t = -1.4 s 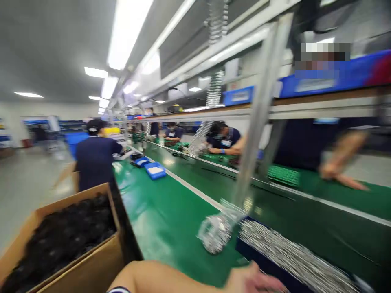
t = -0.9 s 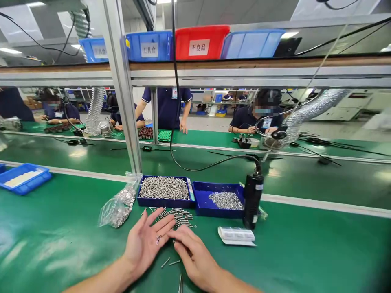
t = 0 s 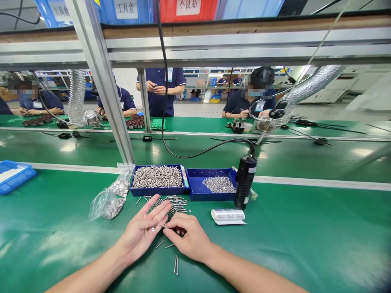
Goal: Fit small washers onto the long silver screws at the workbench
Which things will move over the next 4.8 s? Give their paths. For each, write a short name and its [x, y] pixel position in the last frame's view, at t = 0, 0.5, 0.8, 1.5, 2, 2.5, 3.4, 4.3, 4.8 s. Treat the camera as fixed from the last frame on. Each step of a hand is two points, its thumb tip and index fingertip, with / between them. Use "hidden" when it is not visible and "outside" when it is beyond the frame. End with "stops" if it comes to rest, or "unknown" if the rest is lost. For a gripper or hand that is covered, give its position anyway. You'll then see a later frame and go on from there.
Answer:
long silver screw: [165, 227] [163, 228] [161, 228] [168, 220] hidden hidden hidden hidden hidden
long silver screw: [170, 246] [170, 246] [170, 246] [170, 246] [169, 244] [161, 230] [158, 233] [172, 222] hidden
left hand: [157, 221]/[156, 196] [158, 224]/[158, 198] [158, 226]/[159, 197] [147, 202]/[154, 194] [145, 201]/[157, 197] [148, 203]/[163, 201] [149, 203]/[162, 201] [147, 202]/[157, 198] [147, 202]/[157, 197]
right hand: [167, 231]/[165, 234] [166, 233]/[168, 239] [166, 233]/[166, 239] [171, 225]/[168, 227] [175, 242]/[174, 243] [167, 228]/[162, 232] [160, 233]/[159, 239] [176, 227]/[169, 222] [171, 247]/[168, 246]

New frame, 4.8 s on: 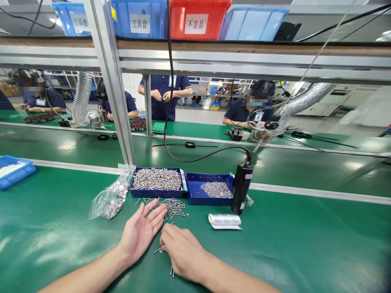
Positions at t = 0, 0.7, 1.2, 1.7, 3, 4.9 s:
long silver screw: [158, 250] [158, 242] [158, 237] [158, 236] [170, 226] hidden
long silver screw: [171, 270] [171, 270] [171, 270] [171, 270] [171, 270] [169, 221]
small silver washer: [146, 233] [148, 236] [149, 240] hidden [159, 255] [159, 255]
left hand: [148, 203]/[157, 199] [146, 205]/[159, 203] [144, 208]/[161, 203] [144, 210]/[159, 200] [161, 240]/[162, 249] unknown
right hand: [169, 249]/[165, 248] [164, 239]/[156, 237] [164, 237]/[157, 239] [164, 241]/[160, 244] [176, 231]/[173, 230] [172, 226]/[169, 223]

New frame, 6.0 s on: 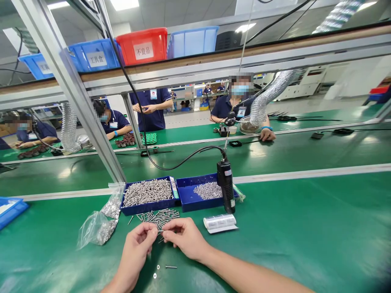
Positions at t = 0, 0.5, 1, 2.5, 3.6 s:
long silver screw: [171, 267] [167, 258] [163, 250] [164, 236] [158, 242]
left hand: [158, 227]/[158, 233] [150, 232]/[150, 245] [150, 258]/[156, 269] [170, 259]/[169, 273] [151, 240]/[157, 242]
right hand: [162, 234]/[162, 233] [166, 278]/[165, 260] [169, 255]/[163, 253] [165, 234]/[162, 235] [161, 247]/[163, 242]

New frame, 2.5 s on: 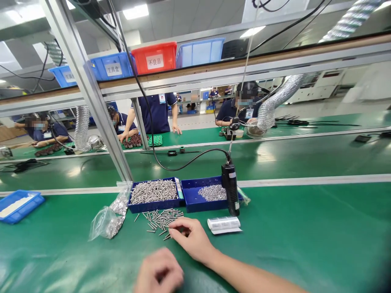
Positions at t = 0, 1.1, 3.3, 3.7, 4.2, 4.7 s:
long silver screw: hidden hidden [161, 231] [160, 234] [163, 239] [163, 236]
small silver washer: [161, 266] [161, 266] hidden [156, 231] [160, 238] hidden
left hand: [175, 253]/[174, 267] [157, 235]/[162, 237] [172, 265]/[174, 273] [158, 228]/[161, 234] [163, 231]/[163, 242] [163, 234]/[165, 242]
right hand: [170, 231]/[167, 231] [166, 242]/[169, 238] [160, 238]/[157, 225] [158, 243]/[160, 220] [163, 245]/[159, 223] [162, 242]/[159, 225]

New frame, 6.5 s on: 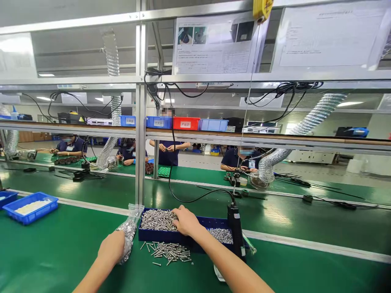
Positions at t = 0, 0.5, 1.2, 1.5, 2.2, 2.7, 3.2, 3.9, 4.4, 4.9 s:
long silver screw: hidden hidden [172, 285] [174, 271] [171, 266] [173, 261] [173, 265] [173, 257] stops
long silver screw: hidden hidden outside [177, 291] stops
left hand: [115, 242]/[121, 243] [124, 223]/[123, 229] [169, 258]/[165, 266] [170, 258]/[168, 267] [172, 260]/[172, 267] [169, 260]/[174, 259] [170, 262]/[175, 264] [173, 257]/[170, 264] [173, 255]/[171, 262] [173, 255]/[172, 261]
right hand: [175, 222]/[173, 215] [179, 214]/[176, 216] [176, 288]/[173, 289] [176, 273]/[174, 276] [173, 269]/[173, 262] [176, 260]/[176, 256] [174, 265]/[175, 258] [177, 257]/[178, 250] [175, 261]/[179, 252] [176, 260]/[181, 254]

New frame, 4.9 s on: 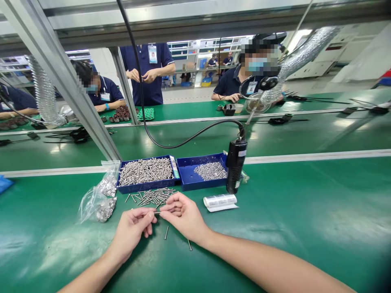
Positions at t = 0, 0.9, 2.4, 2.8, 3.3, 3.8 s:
long silver screw: [166, 232] [166, 232] [157, 212] [157, 213] [159, 218] [159, 220]
left hand: [157, 212]/[158, 212] [153, 219]/[160, 212] [153, 212]/[152, 207] [153, 212]/[151, 206] [149, 221]/[159, 215] [151, 222]/[158, 211]
right hand: [161, 214]/[168, 205] [162, 217]/[168, 205] [162, 219]/[160, 221] [160, 222]/[159, 224] [159, 226]/[160, 221] [159, 229]/[159, 214]

